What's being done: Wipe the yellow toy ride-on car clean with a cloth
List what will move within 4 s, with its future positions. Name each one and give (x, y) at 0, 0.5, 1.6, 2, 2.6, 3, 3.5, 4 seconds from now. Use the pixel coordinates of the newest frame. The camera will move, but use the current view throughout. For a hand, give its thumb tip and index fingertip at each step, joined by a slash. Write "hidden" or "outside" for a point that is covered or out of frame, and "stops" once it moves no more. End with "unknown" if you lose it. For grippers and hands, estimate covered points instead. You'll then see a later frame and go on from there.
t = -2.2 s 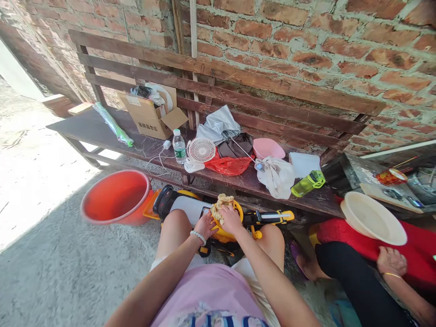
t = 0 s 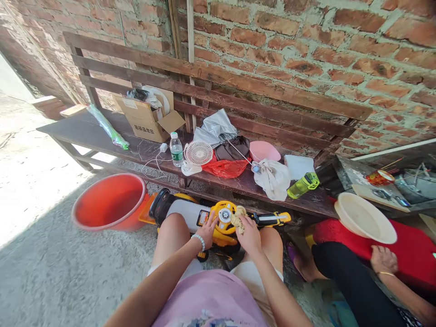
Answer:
yellow patterned cloth: (238, 218) (214, 201) (216, 220) (220, 210) (235, 200) (221, 204) (237, 221) (226, 236)
left hand: (211, 239)/(218, 216) (209, 241)/(216, 219) (207, 221)/(207, 207) (203, 219)/(204, 207) (212, 238)/(215, 216) (209, 239)/(216, 215) stops
right hand: (238, 229)/(235, 217) (215, 212)/(211, 208) (219, 227)/(216, 215) (218, 229)/(213, 220) (237, 209)/(237, 196) (224, 211)/(219, 200) (236, 218)/(236, 216) (230, 228)/(225, 226)

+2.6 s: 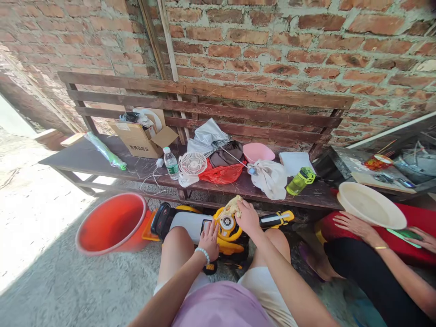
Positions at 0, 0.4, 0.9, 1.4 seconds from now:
yellow patterned cloth: (234, 206) (222, 212) (240, 227) (230, 245)
right hand: (237, 215)/(235, 202) (225, 219)/(219, 208) (238, 224)/(238, 222) (234, 235)/(228, 234)

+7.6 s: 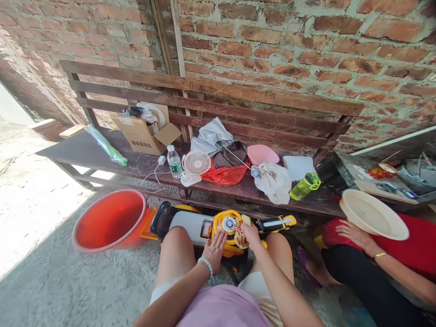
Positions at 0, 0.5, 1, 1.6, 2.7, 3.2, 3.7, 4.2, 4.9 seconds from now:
yellow patterned cloth: (241, 234) (231, 253) (239, 218) (239, 208) (229, 215) (223, 214) (233, 234) (224, 233) (223, 226)
left hand: (219, 259)/(226, 234) (224, 259)/(227, 237) (215, 253)/(222, 232) (219, 262)/(229, 236) (219, 254)/(223, 236) (217, 257)/(224, 233) (221, 257)/(224, 232) (214, 248)/(221, 224) (216, 254)/(223, 234)
right hand: (240, 224)/(241, 222) (233, 239)/(232, 237) (243, 224)/(243, 215) (238, 214)/(235, 211) (225, 233)/(225, 223) (228, 219)/(227, 214) (232, 246)/(231, 240) (225, 244)/(220, 233) (228, 231)/(222, 220)

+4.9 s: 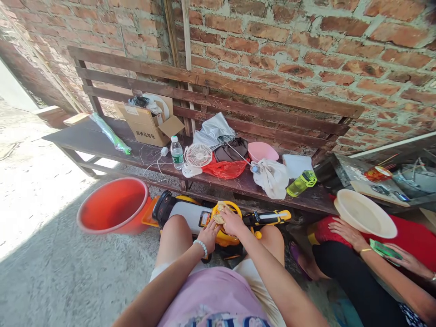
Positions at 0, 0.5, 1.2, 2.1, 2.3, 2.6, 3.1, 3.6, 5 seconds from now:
yellow patterned cloth: (221, 216) (227, 219) (223, 216) (223, 201) (212, 213) (229, 204) (234, 222) (251, 212) (279, 214)
right hand: (225, 221)/(221, 211) (230, 234)/(226, 221) (227, 220)/(222, 212) (225, 215)/(221, 206) (217, 215)/(210, 210) (235, 208)/(233, 205) (229, 237)/(231, 224) (253, 221)/(251, 209) (282, 213)/(284, 214)

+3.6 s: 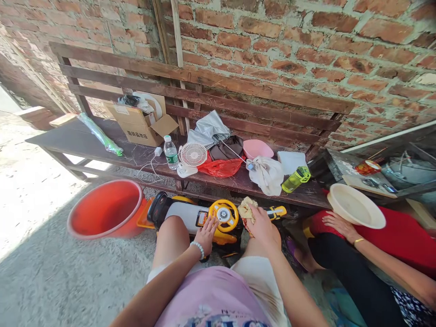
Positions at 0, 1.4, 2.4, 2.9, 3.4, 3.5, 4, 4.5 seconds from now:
yellow patterned cloth: (247, 209) (275, 210) (255, 208) (277, 210) (272, 222) (272, 221) (257, 227) (274, 209)
right hand: (249, 218)/(247, 206) (278, 209)/(280, 209) (258, 210)/(257, 210) (274, 214)/(279, 212) (271, 226)/(271, 217) (271, 223)/(270, 216) (261, 230)/(258, 219) (273, 214)/(272, 205)

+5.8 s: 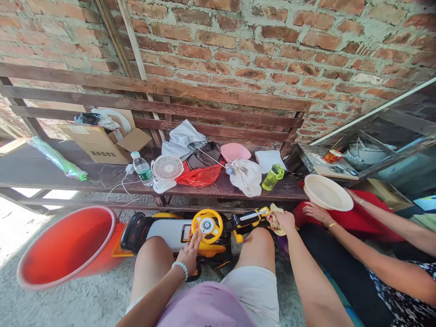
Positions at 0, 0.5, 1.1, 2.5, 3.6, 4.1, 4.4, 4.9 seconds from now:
yellow patterned cloth: (276, 219) (255, 219) (244, 224) (220, 244) hidden hidden hidden (218, 257)
right hand: (276, 213)/(276, 214) (256, 220)/(254, 217) (245, 221)/(244, 221) (224, 244)/(220, 230) (213, 258)/(208, 245) unknown

